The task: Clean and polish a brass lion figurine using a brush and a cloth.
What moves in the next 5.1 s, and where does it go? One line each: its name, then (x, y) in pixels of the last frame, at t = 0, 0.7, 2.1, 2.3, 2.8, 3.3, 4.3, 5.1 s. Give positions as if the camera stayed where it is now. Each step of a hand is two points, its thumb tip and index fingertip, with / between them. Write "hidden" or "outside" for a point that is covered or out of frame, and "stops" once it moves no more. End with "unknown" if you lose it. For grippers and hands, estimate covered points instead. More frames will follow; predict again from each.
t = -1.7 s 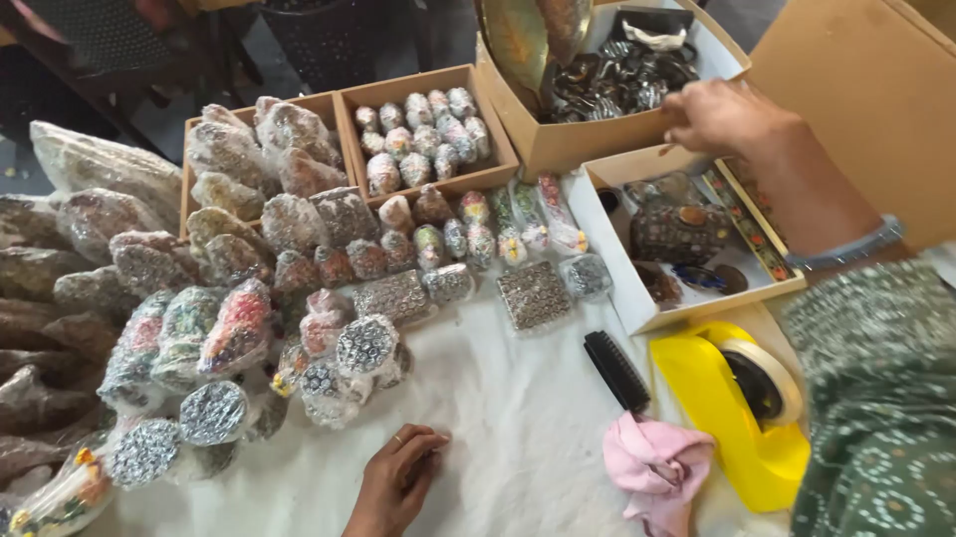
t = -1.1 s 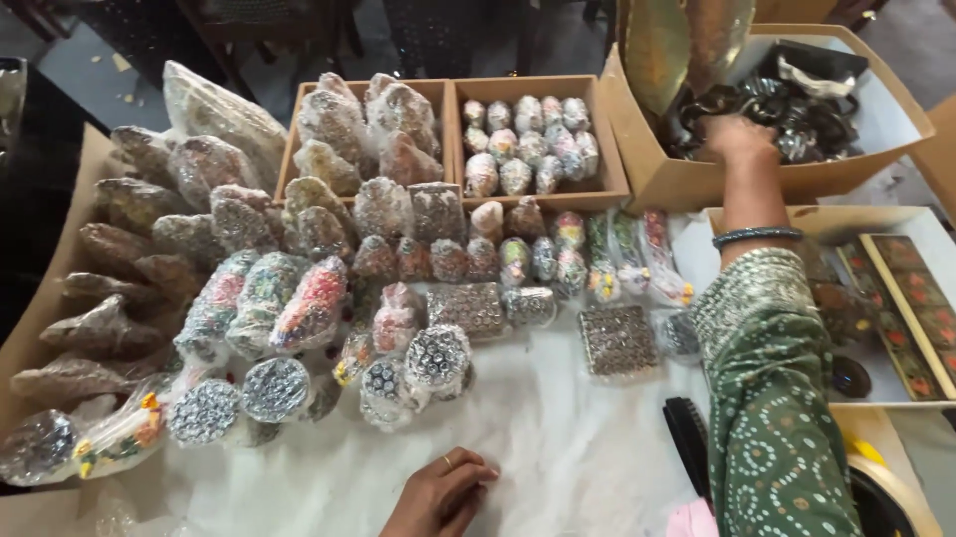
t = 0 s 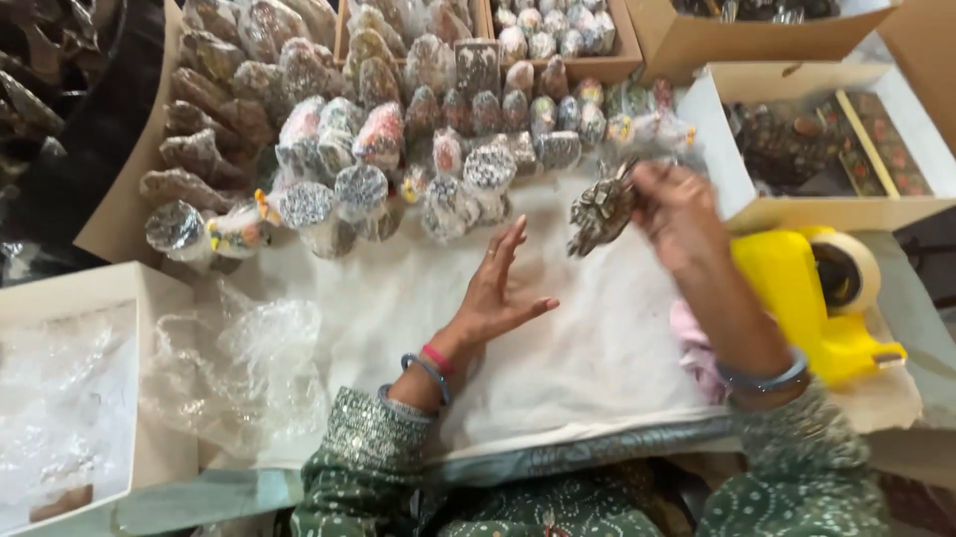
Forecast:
brass lion figurine: (600, 213) (534, 273) (514, 249) (527, 259) (531, 272) (537, 273) (522, 254) (545, 260)
black brush: (680, 245) (680, 245) (549, 272) (562, 230) (562, 241) (567, 244) (564, 251) (592, 239)
left hand: (554, 301)/(523, 219) (527, 300)/(525, 251) (528, 281)/(525, 267) (535, 286)/(523, 270) (540, 299)/(530, 253) (541, 300)/(534, 256) (529, 276)/(528, 267) (540, 287)/(538, 247)
right hand: (644, 172)/(643, 172) (660, 273)/(666, 256) (551, 287)/(559, 255) (557, 252)/(572, 215) (561, 257)/(569, 220) (569, 259)/(571, 221) (562, 270)/(573, 233) (591, 260)/(601, 222)

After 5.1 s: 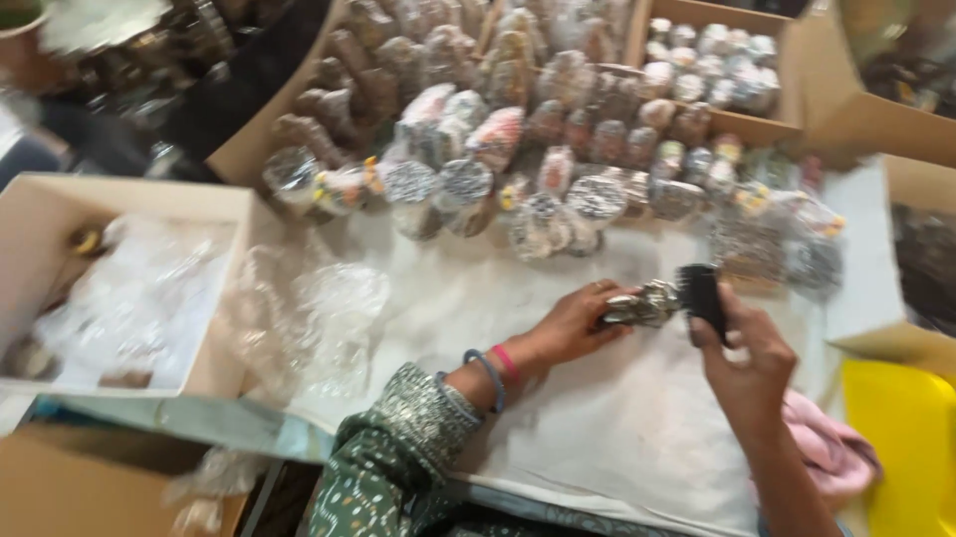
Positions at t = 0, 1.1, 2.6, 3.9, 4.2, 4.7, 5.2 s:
brass lion figurine: (642, 306) (647, 300) (674, 258) stops
black brush: (704, 303) (696, 311) (714, 278) (680, 265) (695, 292) (726, 243) (732, 270)
left hand: (627, 331)/(639, 290) (634, 328)/(640, 301) (658, 288)/(661, 255) (654, 286)/(661, 255) (660, 288)/(661, 255) stops
right hand: (695, 324)/(721, 288) (706, 316)/(698, 303) (707, 304)/(729, 270) (667, 291)/(689, 259) (691, 314)/(714, 283) (707, 263)/(741, 229) (735, 275)/(728, 264)

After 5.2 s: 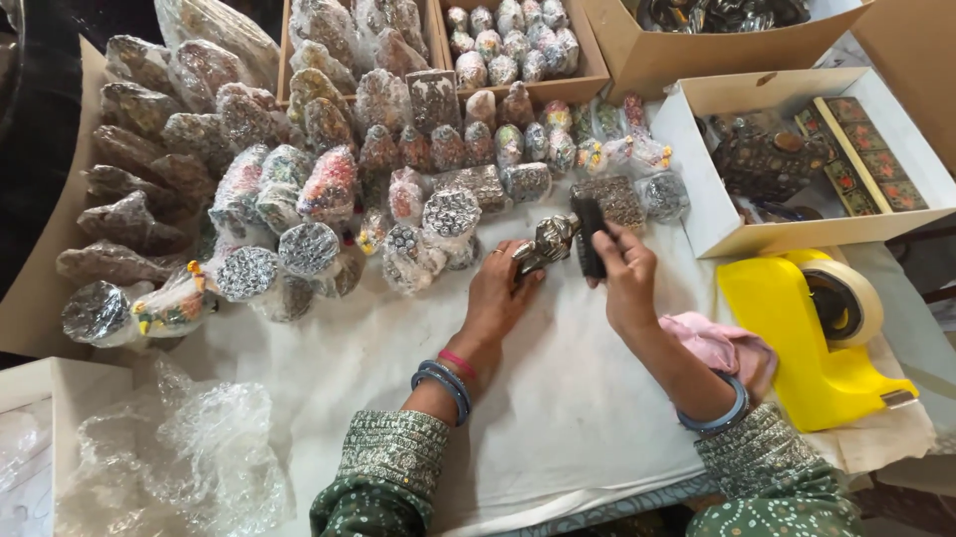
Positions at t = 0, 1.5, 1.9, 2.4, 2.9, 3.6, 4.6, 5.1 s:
brass lion figurine: (545, 245) (547, 268) (550, 271) (551, 270) (553, 275) (553, 276) (544, 265) (545, 268)
black brush: (590, 237) (604, 296) (604, 296) (604, 296) (604, 296) (604, 296) (604, 296) (618, 282)
pink cloth: (723, 351) (723, 351) (723, 351) (723, 351) (723, 351) (723, 351) (688, 366) (716, 359)
wrapped rectangular glittery box: (614, 201) (614, 201) (591, 207) (591, 209) (468, 130) (453, 171) (462, 181) (462, 181)
left hand: (541, 271)/(530, 241) (535, 295)/(537, 272) (534, 296)/(539, 269) (536, 295)/(541, 270) (534, 297)/(538, 271) (532, 301)/(536, 273) (533, 286)/(515, 230) (533, 289)/(500, 230)
right hand: (597, 236)/(588, 227) (625, 250)/(615, 194) (620, 246)/(613, 186) (615, 255)/(610, 189) (505, 184)/(487, 109) (488, 213)/(464, 151) (669, 343)/(661, 306) (615, 301)/(629, 266)

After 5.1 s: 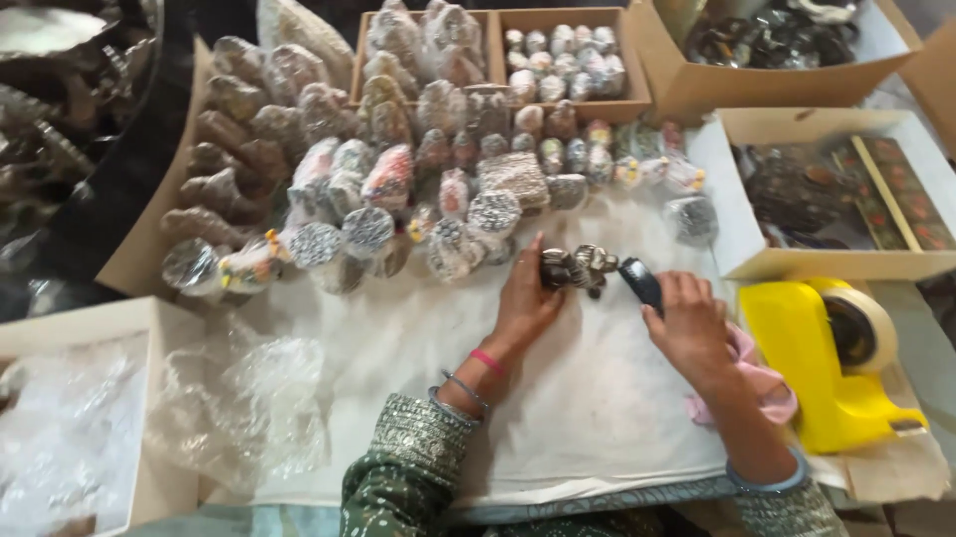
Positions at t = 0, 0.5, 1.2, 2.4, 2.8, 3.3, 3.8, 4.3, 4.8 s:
brass lion figurine: (577, 268) (551, 279) (580, 271) (590, 273) stops
tall wrapped mosaic candle holder: (493, 222) (485, 226) (660, 203) (659, 183) stops
short wrapped mosaic candle holder: (454, 249) (454, 249) (454, 249) (451, 253) (517, 193) (668, 237) (622, 207) stops
small round wrapped silver box: (690, 221) (690, 221) (690, 221) (690, 221) (690, 221) (690, 221) (706, 214) (738, 173) (606, 201)
left hand: (563, 287)/(538, 230) (562, 291)/(551, 254) (558, 290)/(551, 263) (577, 290)/(562, 269) (568, 299)/(572, 275) (573, 292)/(561, 263) stops
right hand: (640, 306)/(656, 274) (491, 244)/(474, 189) (660, 212)/(669, 172) (460, 267)/(459, 233) (560, 238)/(570, 201) (708, 264)/(721, 231) (688, 220)/(732, 194) (741, 192)/(781, 146) (619, 219)/(607, 188)

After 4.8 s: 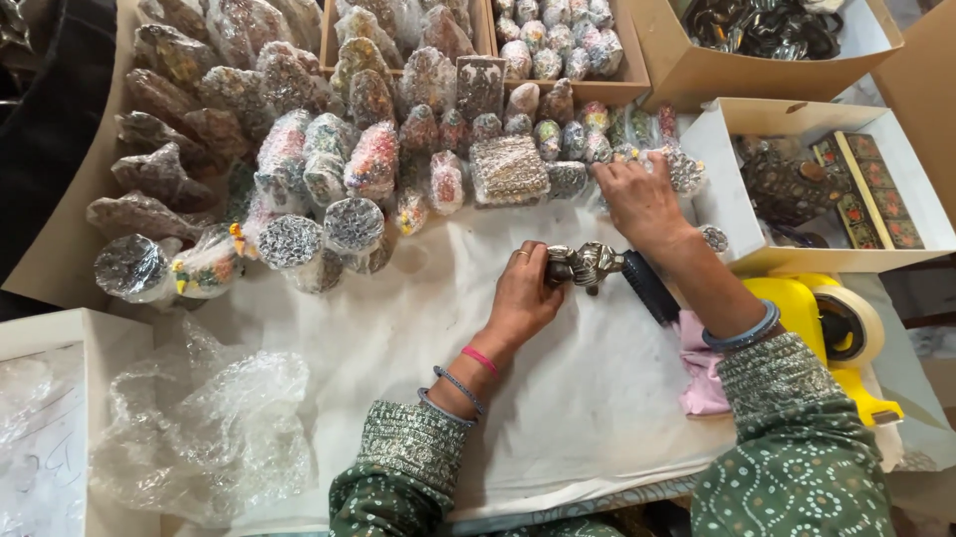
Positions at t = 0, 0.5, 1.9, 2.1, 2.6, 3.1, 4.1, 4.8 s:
brass lion figurine: (584, 264) (582, 265) (583, 264) (577, 263) (548, 255) (548, 254) (538, 249) (514, 229)
black brush: (650, 288) (650, 288) (650, 288) (650, 288) (644, 244) (608, 249) (555, 256) (593, 240)
left hand: (560, 288)/(551, 257) (559, 287)/(553, 255) (562, 287)/(552, 254) (556, 284)/(548, 250) (529, 278)/(516, 255) (538, 282)/(520, 261) (536, 283)/(521, 261) (531, 262)/(507, 250)
right hand: (610, 208)/(598, 174) (604, 211)/(605, 189) (699, 213)/(717, 172) (647, 274)/(662, 239) (630, 260)/(652, 212) (598, 250)/(616, 219) (545, 265)/(554, 242) (588, 239)/(607, 205)

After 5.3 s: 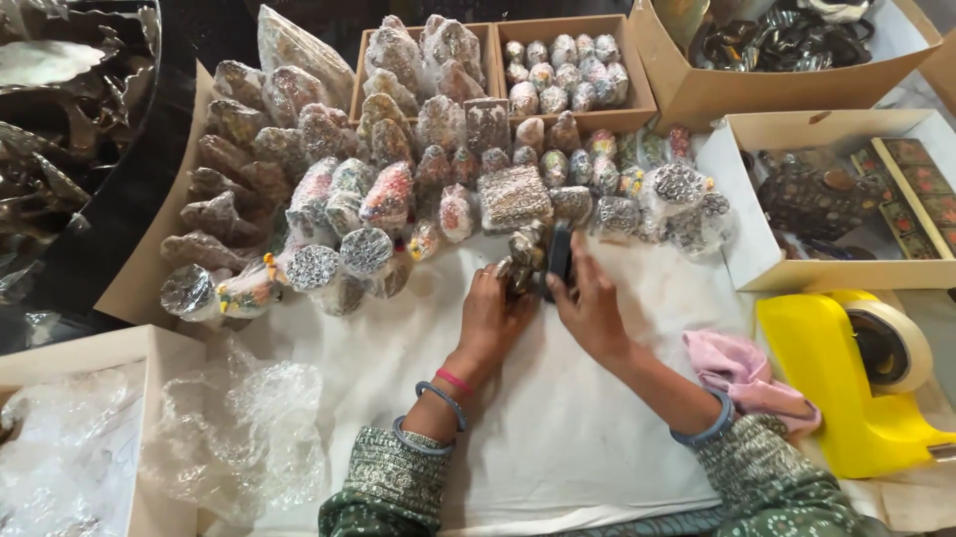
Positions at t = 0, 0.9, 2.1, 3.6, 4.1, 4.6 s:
brass lion figurine: (524, 257) (528, 259) (528, 288) stops
black brush: (559, 260) (556, 278) (558, 271) (554, 271) (509, 253) (504, 242)
left hand: (529, 297)/(515, 267) (528, 300)/(516, 271) (538, 287)/(520, 231) (524, 297)/(507, 231) (531, 293)/(506, 237) (532, 291)/(506, 239)
right hand: (552, 276)/(577, 232) (556, 279)/(555, 255) (559, 284)/(563, 256) (560, 289)/(561, 249) (529, 276)/(522, 235) (516, 255)/(510, 217)

